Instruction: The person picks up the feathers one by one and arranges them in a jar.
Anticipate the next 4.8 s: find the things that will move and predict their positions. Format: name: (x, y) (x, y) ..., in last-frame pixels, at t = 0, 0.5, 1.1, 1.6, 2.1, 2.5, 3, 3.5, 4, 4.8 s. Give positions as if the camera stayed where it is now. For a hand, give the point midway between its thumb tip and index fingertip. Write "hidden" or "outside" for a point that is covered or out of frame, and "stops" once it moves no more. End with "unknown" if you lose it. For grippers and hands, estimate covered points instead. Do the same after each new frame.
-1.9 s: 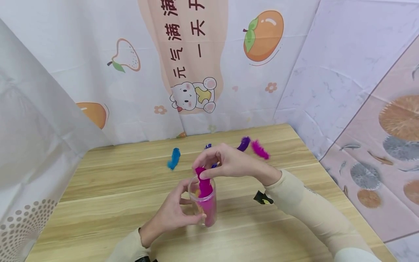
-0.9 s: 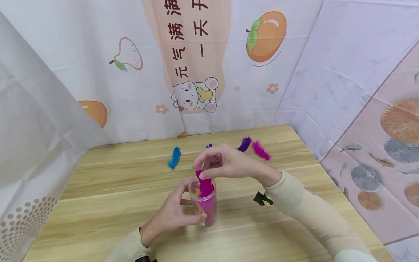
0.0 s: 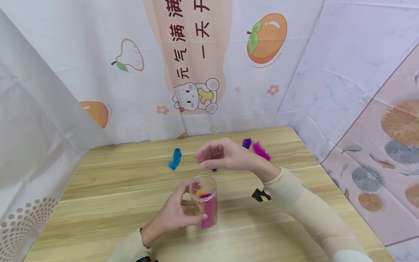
light blue feather: (176, 159) (176, 159) (176, 159) (177, 157) (177, 161) (181, 172) stops
right hand: (198, 165) (185, 152) (178, 172) (174, 168) (176, 171) (180, 177) stops

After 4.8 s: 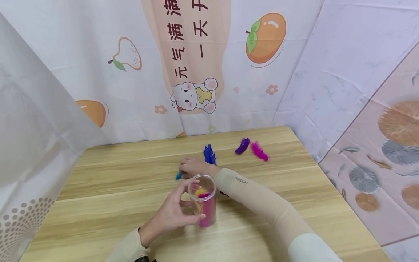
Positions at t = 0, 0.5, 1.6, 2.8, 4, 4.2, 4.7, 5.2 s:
light blue feather: (179, 175) (182, 169) (189, 158) stops
right hand: (179, 178) (181, 173) (185, 160) (182, 153) (184, 150) stops

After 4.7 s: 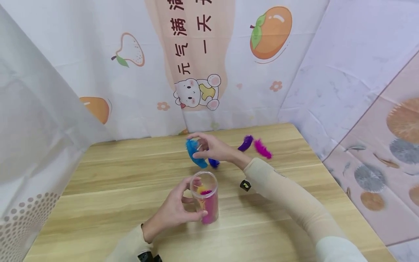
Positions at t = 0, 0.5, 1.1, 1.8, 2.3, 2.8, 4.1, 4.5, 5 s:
light blue feather: (194, 154) (194, 154) (196, 154) (199, 153) (204, 152) (207, 151) (197, 170) stops
right hand: (187, 148) (189, 147) (191, 146) (194, 146) (199, 143) (203, 141) (192, 163) (193, 165) (195, 166)

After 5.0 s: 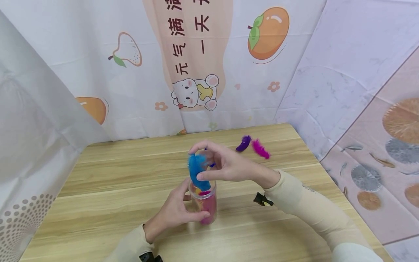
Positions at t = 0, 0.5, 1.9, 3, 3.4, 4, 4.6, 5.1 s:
light blue feather: (197, 172) (198, 173) (206, 207) stops
dark blue feather: (212, 164) (212, 164) (212, 164) (212, 164) (212, 164) (209, 157) stops
right hand: (193, 167) (193, 167) (194, 165) (204, 148) (208, 161) (209, 165) stops

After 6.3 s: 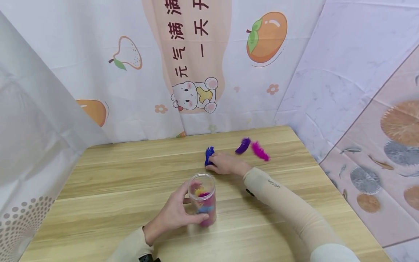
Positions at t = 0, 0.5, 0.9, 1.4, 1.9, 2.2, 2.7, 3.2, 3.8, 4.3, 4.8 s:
dark blue feather: (209, 156) (209, 156) (207, 159) (204, 159) (203, 157) (201, 154) (202, 150) (201, 148) (199, 153) (200, 164) (200, 169)
right hand: (207, 169) (206, 168) (204, 168) (205, 166) (205, 161) (200, 156) (203, 150) (202, 148) (199, 153) (201, 164) (202, 170)

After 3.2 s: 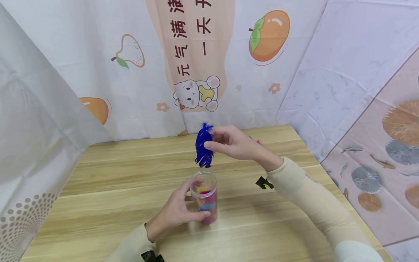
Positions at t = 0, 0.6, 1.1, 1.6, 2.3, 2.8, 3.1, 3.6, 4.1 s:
dark blue feather: (204, 146) (202, 151) (202, 162) (202, 167) (202, 170) (202, 172) (201, 174) (204, 193) (204, 193)
right hand: (204, 146) (201, 151) (203, 162) (205, 168) (204, 172) (204, 175) (202, 175) stops

